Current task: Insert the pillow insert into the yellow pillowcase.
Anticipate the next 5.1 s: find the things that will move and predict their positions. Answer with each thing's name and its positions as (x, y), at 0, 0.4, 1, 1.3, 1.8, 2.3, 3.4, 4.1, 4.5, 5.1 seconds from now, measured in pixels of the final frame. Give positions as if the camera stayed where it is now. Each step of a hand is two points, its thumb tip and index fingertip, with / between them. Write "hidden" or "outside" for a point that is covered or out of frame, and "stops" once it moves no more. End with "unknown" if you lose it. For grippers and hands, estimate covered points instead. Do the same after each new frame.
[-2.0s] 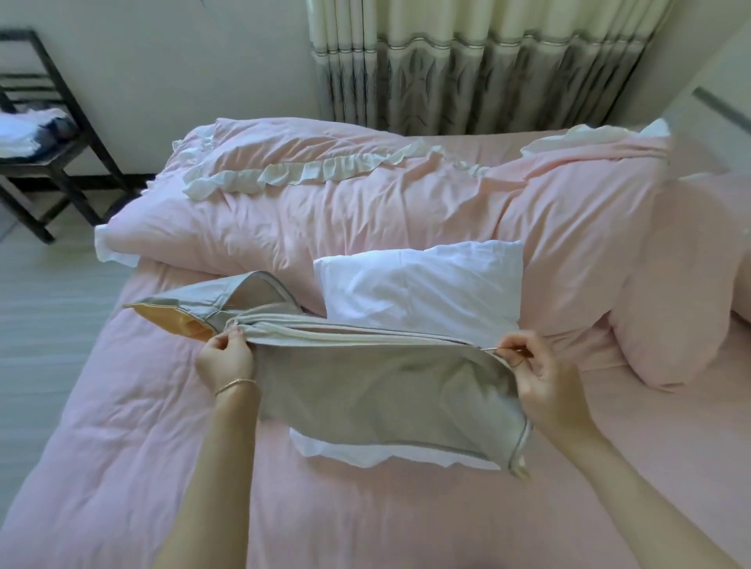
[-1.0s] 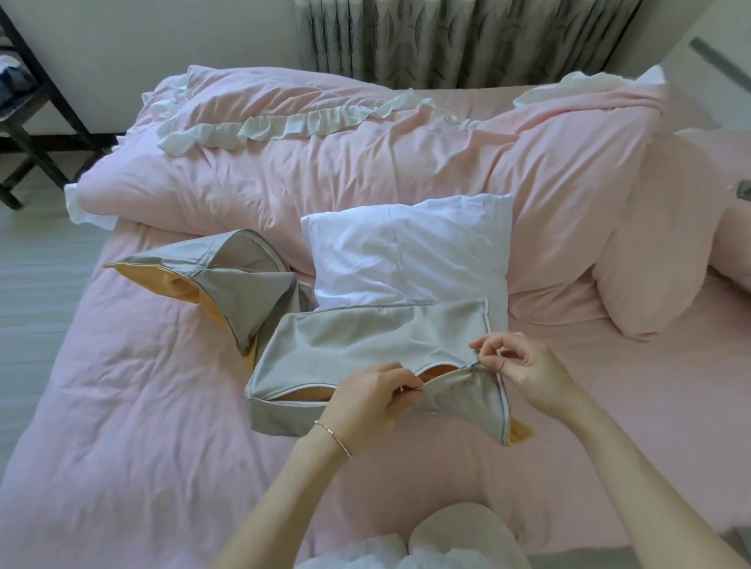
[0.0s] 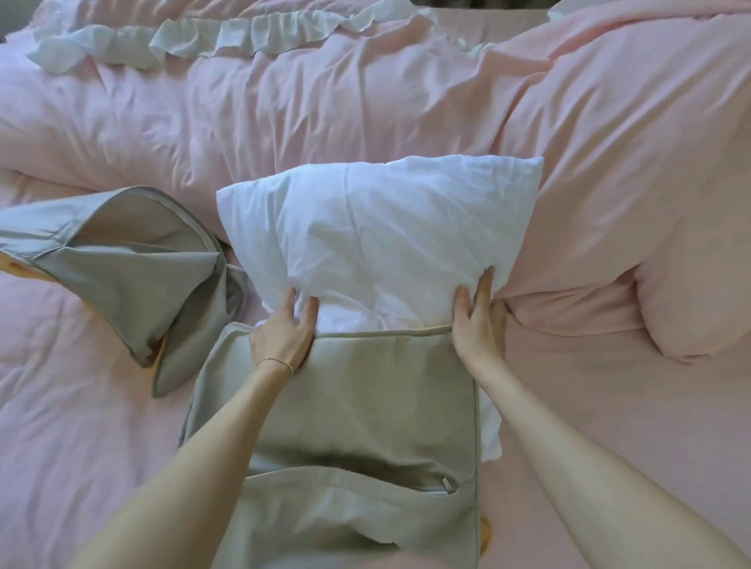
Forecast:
yellow and grey pillowcase: (346, 446) (345, 484) outside outside outside (94, 505) (139, 492) (123, 465) stops
white pillow insert: (381, 270) (390, 341) outside outside outside outside (401, 525) outside outside outside
left hand: (311, 298)/(298, 290) (288, 346)/(290, 379) outside/(336, 519) outside outside outside (255, 480)/(244, 446) (325, 530)/outside outside (45, 552)/(78, 524)
right hand: (461, 286)/(491, 264) (506, 315)/(501, 328) (443, 526)/(443, 483) outside outside outside (365, 380)/(393, 392) (386, 415)/(424, 405) (103, 525)/(146, 501) (118, 529)/(116, 485)

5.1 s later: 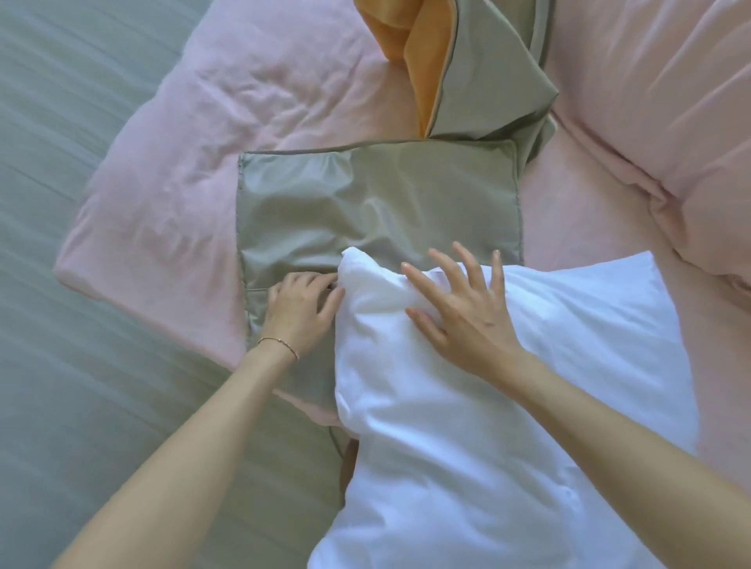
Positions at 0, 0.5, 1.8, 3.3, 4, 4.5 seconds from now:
yellow and grey pillowcase: (370, 223) (370, 223) (376, 242) (375, 210) (368, 204) (377, 206)
white pillow insert: (505, 417) (494, 428) (494, 423) (441, 395) (458, 366) (460, 376)
left hand: (343, 286)/(338, 277) (369, 346)/(366, 327) (332, 290)/(330, 292) (329, 250)/(330, 253) (343, 275)/(343, 276) (367, 273)/(344, 278)
right hand: (411, 306)/(408, 268) (422, 320)/(415, 274) (385, 346)/(417, 355) (424, 254)/(451, 221) (416, 224)/(403, 234) (470, 231)/(470, 228)

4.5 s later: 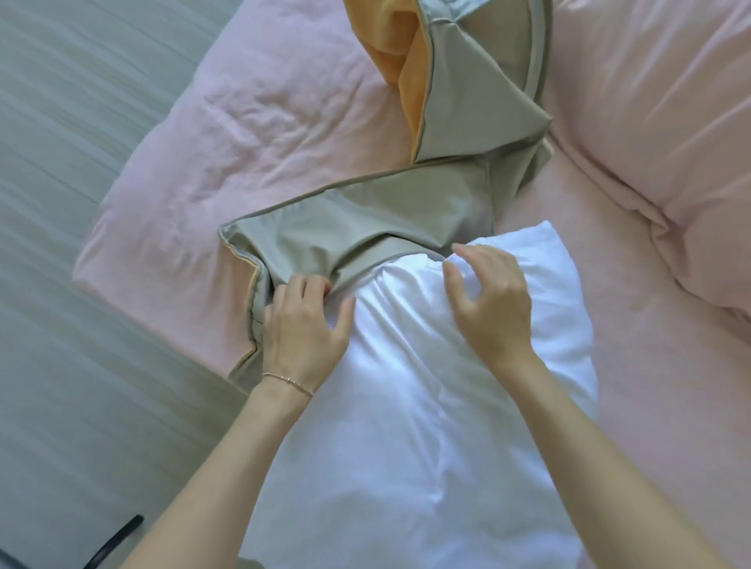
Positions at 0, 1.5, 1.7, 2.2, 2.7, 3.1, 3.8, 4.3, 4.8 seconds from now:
yellow and grey pillowcase: (364, 229) (383, 236) (386, 233) (383, 224) (372, 245) (377, 249) (365, 181) (366, 212) (344, 226)
white pillow insert: (428, 405) (366, 430) (375, 444) (373, 428) (389, 442) (388, 442) (358, 440) (374, 413) (374, 399)
left hand: (348, 297)/(328, 299) (363, 279)/(367, 283) (396, 264)/(395, 267) (376, 260)/(372, 268) (357, 299)/(361, 299) (418, 299)/(420, 286) (342, 231)/(343, 237) (338, 245)/(341, 238) (237, 318)/(245, 330)
right hand: (448, 260)/(452, 255) (380, 267)/(386, 266) (427, 318)/(434, 313) (361, 340)/(356, 299) (461, 334)/(451, 313) (485, 316)/(472, 317) (326, 312)/(343, 262) (454, 287)/(449, 290) (260, 363)/(260, 332)

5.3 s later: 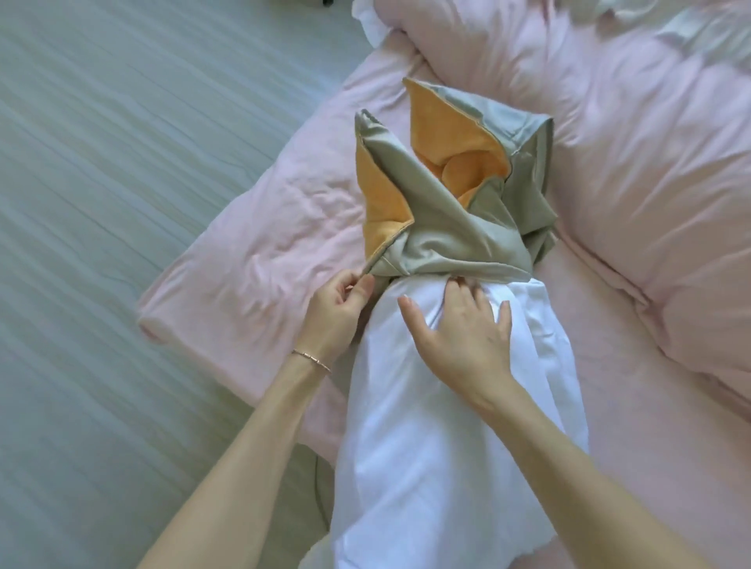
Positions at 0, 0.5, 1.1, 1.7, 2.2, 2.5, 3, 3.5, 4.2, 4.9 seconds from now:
yellow and grey pillowcase: (428, 235) (493, 218) (403, 254) (381, 257) (353, 241) (356, 259) (360, 252) (348, 250) (364, 251) (393, 225)
white pillow insert: (452, 417) (519, 420) (441, 426) (469, 405) (400, 374) (389, 387) (380, 383) (382, 375) (394, 395) (374, 381)
left hand: (370, 281)/(370, 303) (451, 241)/(447, 267) (332, 285)/(339, 315) (318, 275)/(325, 300) (288, 309)/(288, 331) (280, 322)/(276, 324) (291, 308)/(286, 299) (274, 313)/(268, 313) (409, 273)/(410, 281) (368, 253)/(374, 256)
right hand: (401, 299)/(440, 283) (551, 292)/(540, 280) (412, 323)/(412, 288) (454, 321)/(435, 290) (349, 272)/(342, 273) (313, 315)/(327, 308) (333, 345)/(326, 321) (308, 306)/(315, 308) (464, 297)/(479, 281) (353, 299)/(356, 264)

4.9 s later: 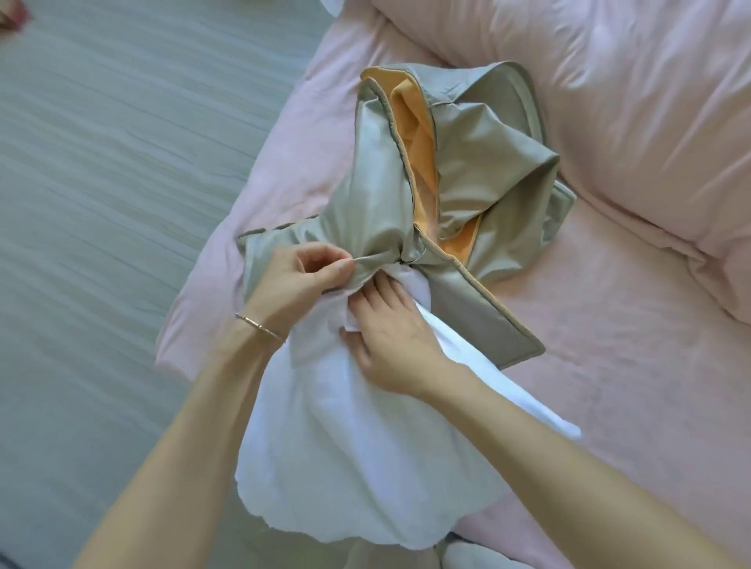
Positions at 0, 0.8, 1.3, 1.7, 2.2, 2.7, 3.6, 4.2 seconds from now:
yellow and grey pillowcase: (375, 229) (388, 224) (466, 207) (441, 296) (377, 313) (367, 335) (347, 387) (306, 366)
white pillow insert: (381, 411) (419, 418) (708, 438) (610, 464) (510, 423) (560, 491) (468, 563) (423, 507)
left hand: (353, 266)/(357, 273) (367, 268)/(375, 278) (426, 346)/(439, 354) (441, 318)/(406, 278) (349, 321)/(367, 323) (315, 335)/(286, 305) (368, 415)/(371, 408) (268, 403)/(262, 390)
right hand: (344, 321)/(347, 274) (457, 291)/(453, 306) (547, 297)/(539, 262) (441, 443)/(430, 340) (374, 388)/(365, 367) (445, 451)/(429, 376) (470, 446)/(440, 389) (383, 401)/(371, 387)

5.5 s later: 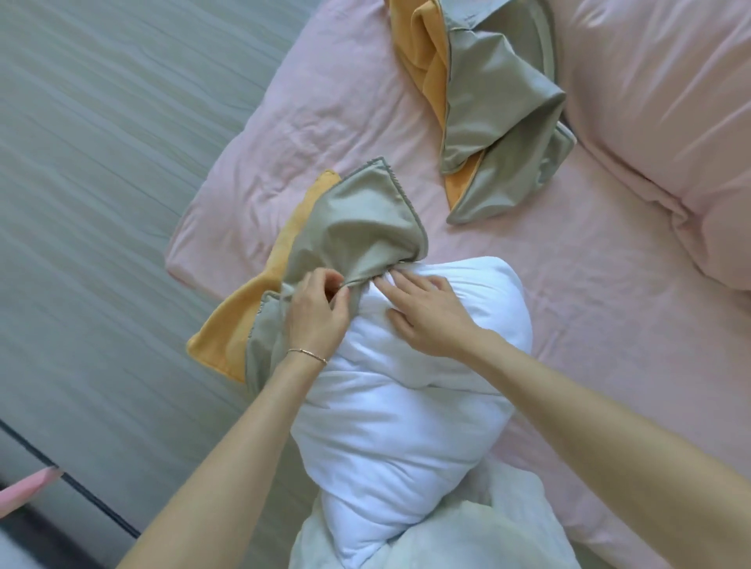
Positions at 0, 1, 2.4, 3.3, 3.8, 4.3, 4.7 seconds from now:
yellow and grey pillowcase: (323, 258) (329, 237) (312, 232) (295, 261) (302, 248) (570, 234) (558, 263)
white pillow insert: (405, 393) (398, 389) (384, 373) (391, 360) (400, 373) (645, 425) (613, 400)
left hand: (340, 286)/(339, 280) (388, 254)/(392, 257) (317, 253)/(322, 255) (287, 360)/(265, 331) (298, 275)/(299, 256) (532, 257)/(551, 234) (463, 322)/(450, 323)
right hand: (391, 309)/(381, 290) (401, 289)/(391, 272) (358, 327)/(349, 298) (308, 362)/(327, 344) (375, 333)/(381, 331) (592, 361)/(590, 313) (523, 372)/(528, 349)

